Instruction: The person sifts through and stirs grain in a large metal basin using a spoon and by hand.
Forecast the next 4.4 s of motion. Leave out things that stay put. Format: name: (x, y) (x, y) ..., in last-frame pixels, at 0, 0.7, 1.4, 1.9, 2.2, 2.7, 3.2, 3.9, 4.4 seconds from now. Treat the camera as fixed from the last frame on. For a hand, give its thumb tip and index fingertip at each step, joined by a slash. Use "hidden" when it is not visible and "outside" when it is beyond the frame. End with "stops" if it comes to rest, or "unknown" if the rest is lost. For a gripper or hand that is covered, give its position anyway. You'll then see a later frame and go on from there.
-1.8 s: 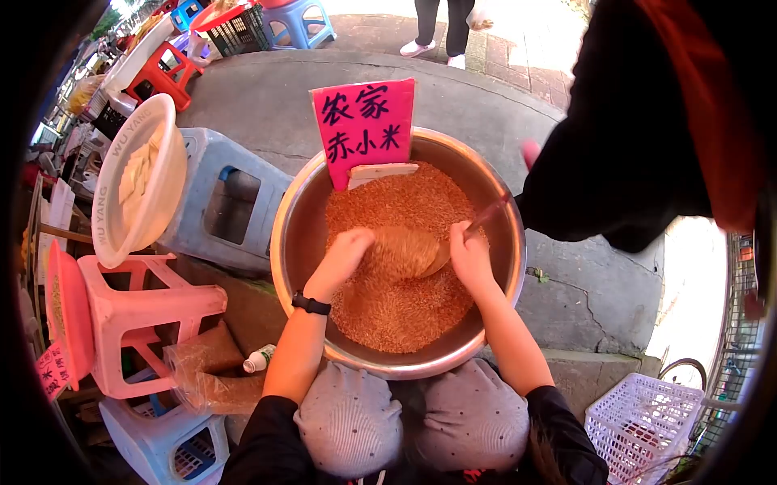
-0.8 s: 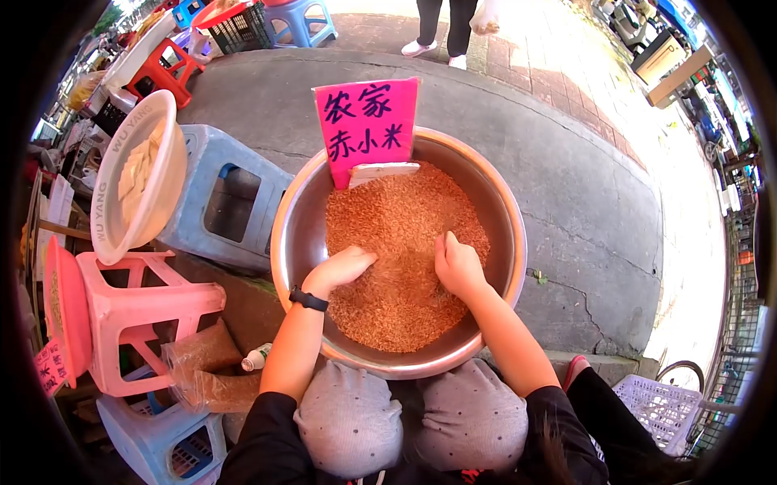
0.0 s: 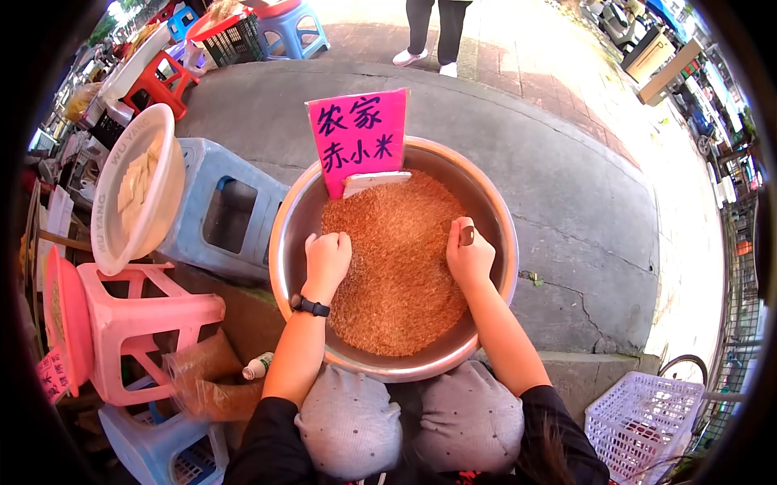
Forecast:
metal serving spoon: (465, 236) (469, 234) (460, 236) (437, 293) (423, 279) (471, 236) (419, 284) (451, 257) (437, 259)
left hand: (346, 238)/(340, 250) (358, 238)/(336, 226) (341, 258)/(333, 262) (362, 291)/(355, 292) (382, 291)/(372, 296) (348, 277)/(341, 280) (372, 331)/(361, 319) (356, 297)/(350, 296) (404, 298)/(398, 280)
right hand: (455, 224)/(459, 230) (466, 223)/(471, 217) (462, 228)/(465, 227) (441, 275)/(447, 273) (419, 281)/(415, 286) (468, 249)/(470, 247) (415, 298)/(423, 304) (448, 255)/(453, 267) (432, 261)/(431, 271)

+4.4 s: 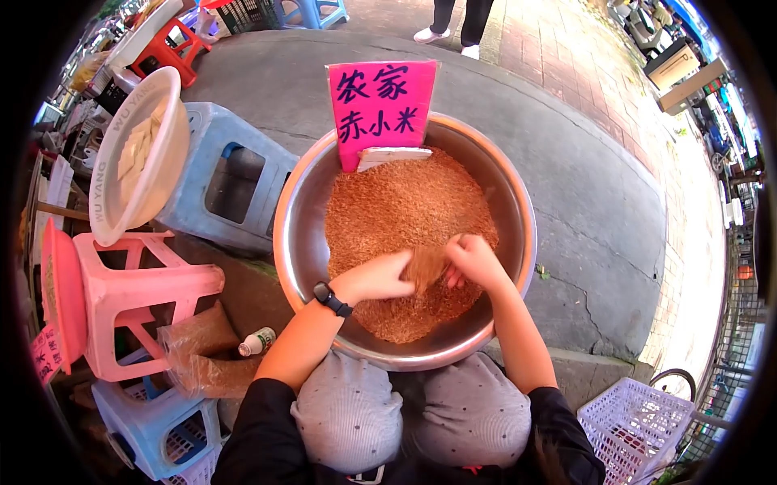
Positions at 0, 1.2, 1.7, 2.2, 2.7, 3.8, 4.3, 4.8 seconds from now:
metal serving spoon: (454, 246) (514, 230) (501, 224) (503, 223) (487, 228) (488, 227) (487, 226) (467, 215)
left hand: (416, 284)/(411, 264) (366, 214)/(360, 207) (355, 212)/(337, 206) (342, 202)/(347, 206) (375, 208)/(382, 211) (361, 212)/(352, 220) (369, 208)/(379, 224) (376, 221)/(357, 218)
right hand: (449, 248)/(446, 258) (512, 212)/(501, 223) (488, 211)/(483, 219) (497, 208)/(494, 213) (461, 215)/(461, 214) (481, 216)/(483, 219) (471, 215)/(468, 209) (470, 218)/(473, 220)

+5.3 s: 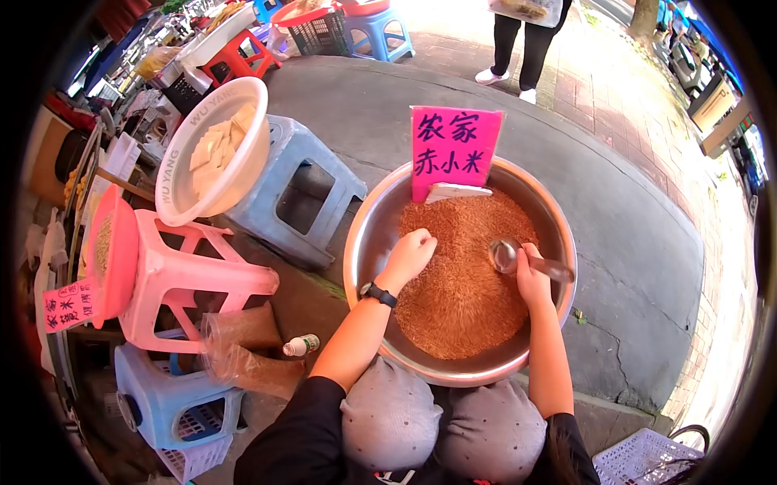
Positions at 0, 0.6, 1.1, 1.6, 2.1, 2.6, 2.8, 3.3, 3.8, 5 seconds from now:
metal serving spoon: (529, 261) (525, 266) (530, 257) (527, 257) (524, 258) (528, 258) (535, 254) (527, 259) (513, 255) (523, 266)
left hand: (436, 239)/(433, 252) (451, 245)/(454, 262) (426, 238)/(420, 246) (437, 238)/(424, 249) (436, 236)/(432, 223) (411, 217)/(418, 236) (408, 218)/(414, 213) (403, 213)/(427, 203) (444, 249)/(433, 239) (425, 240)/(419, 240)
right hand: (520, 251)/(520, 253) (505, 253)/(502, 257) (534, 246)/(536, 243) (529, 249)/(530, 247) (524, 252)/(524, 251) (531, 249)/(531, 247) (533, 249)/(537, 249) (528, 250)/(531, 248) (511, 256)/(514, 250) (510, 265)/(505, 264)

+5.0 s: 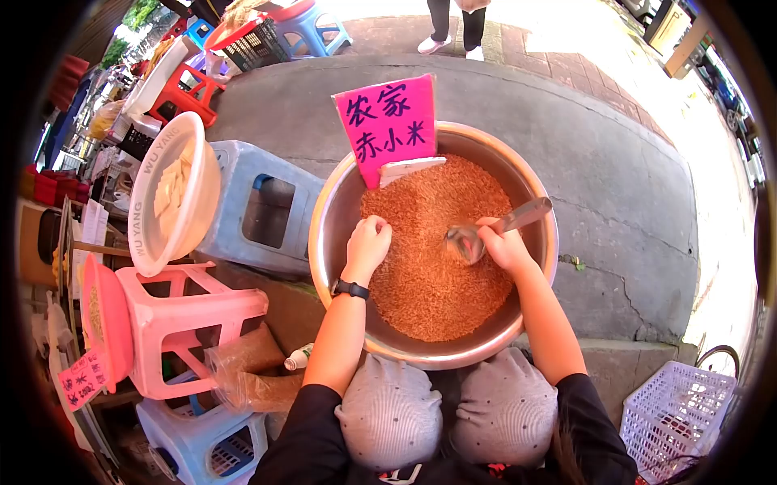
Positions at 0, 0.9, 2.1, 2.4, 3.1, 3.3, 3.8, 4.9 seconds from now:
metal serving spoon: (495, 228) (487, 234) (485, 230) (505, 221) (505, 210) (493, 222) (493, 217) (488, 228)
left hand: (388, 225)/(384, 226) (386, 223)/(386, 226) (399, 230)/(389, 232) (397, 221)/(407, 235) (387, 234)/(377, 246) (397, 232)/(393, 246) (392, 235)/(387, 248) (405, 234)/(408, 230)
right hand: (480, 230)/(476, 229) (479, 226)/(477, 219) (479, 222)/(479, 213) (481, 228)/(469, 226) (498, 223)/(500, 226) (480, 222)/(479, 220) (477, 225)/(475, 230) (481, 219)/(477, 209)

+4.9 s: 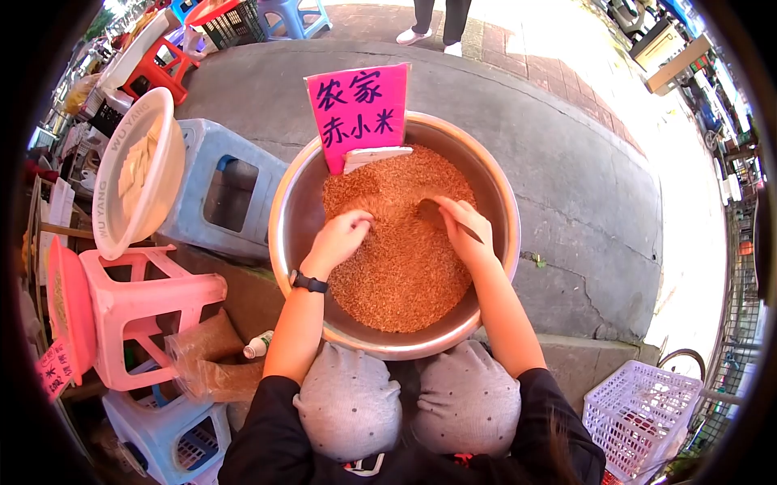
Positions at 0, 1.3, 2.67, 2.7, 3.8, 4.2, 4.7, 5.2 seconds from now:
metal serving spoon: (450, 221) (453, 228) (446, 227) (446, 232) (467, 212) (443, 224) (447, 247) (434, 249)
left hand: (366, 222)/(369, 219) (379, 240)/(380, 259) (375, 248)/(365, 252) (376, 247)/(366, 251) (352, 241)/(338, 244) (374, 265)/(359, 270) (400, 292)/(397, 288) (398, 291)/(389, 293)
right hand: (444, 212)/(441, 201) (428, 243)/(418, 237) (449, 242)/(449, 234) (448, 243)/(449, 233) (466, 211)/(471, 209) (446, 229)/(454, 225) (449, 257)/(449, 256) (443, 269)/(449, 277)

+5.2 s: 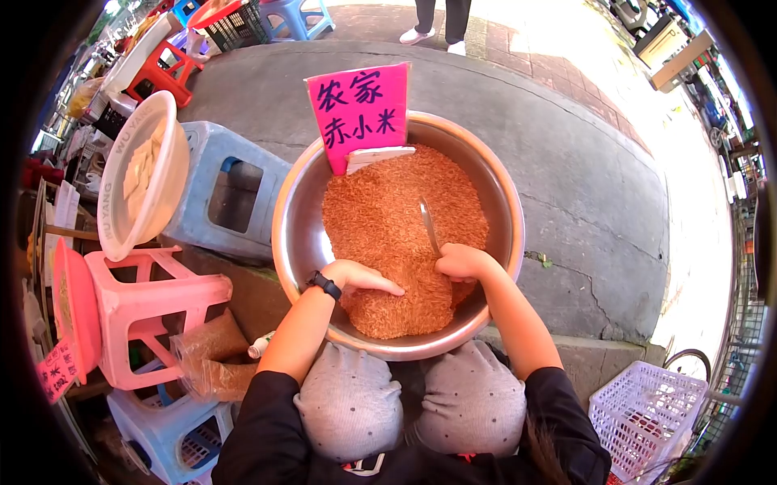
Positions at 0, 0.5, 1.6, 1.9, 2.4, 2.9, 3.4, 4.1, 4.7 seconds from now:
metal serving spoon: (437, 249) (476, 216) (476, 216) (466, 220) (436, 259) (466, 217) (465, 221) (442, 231) (480, 211)
left hand: (401, 291)/(393, 293) (358, 216)/(350, 204) (358, 225)/(349, 217) (363, 259)/(351, 260) (396, 295)/(378, 292) (383, 226)/(388, 220) (366, 253)/(353, 251) (408, 263)/(404, 252) (359, 220)/(337, 197)
right hand: (447, 269)/(452, 277) (466, 207)/(471, 209) (467, 207)/(469, 208) (465, 223)/(470, 222) (439, 277)/(446, 282) (450, 219)/(444, 230) (454, 222)/(459, 226) (430, 242)/(439, 262) (477, 197)/(481, 195)

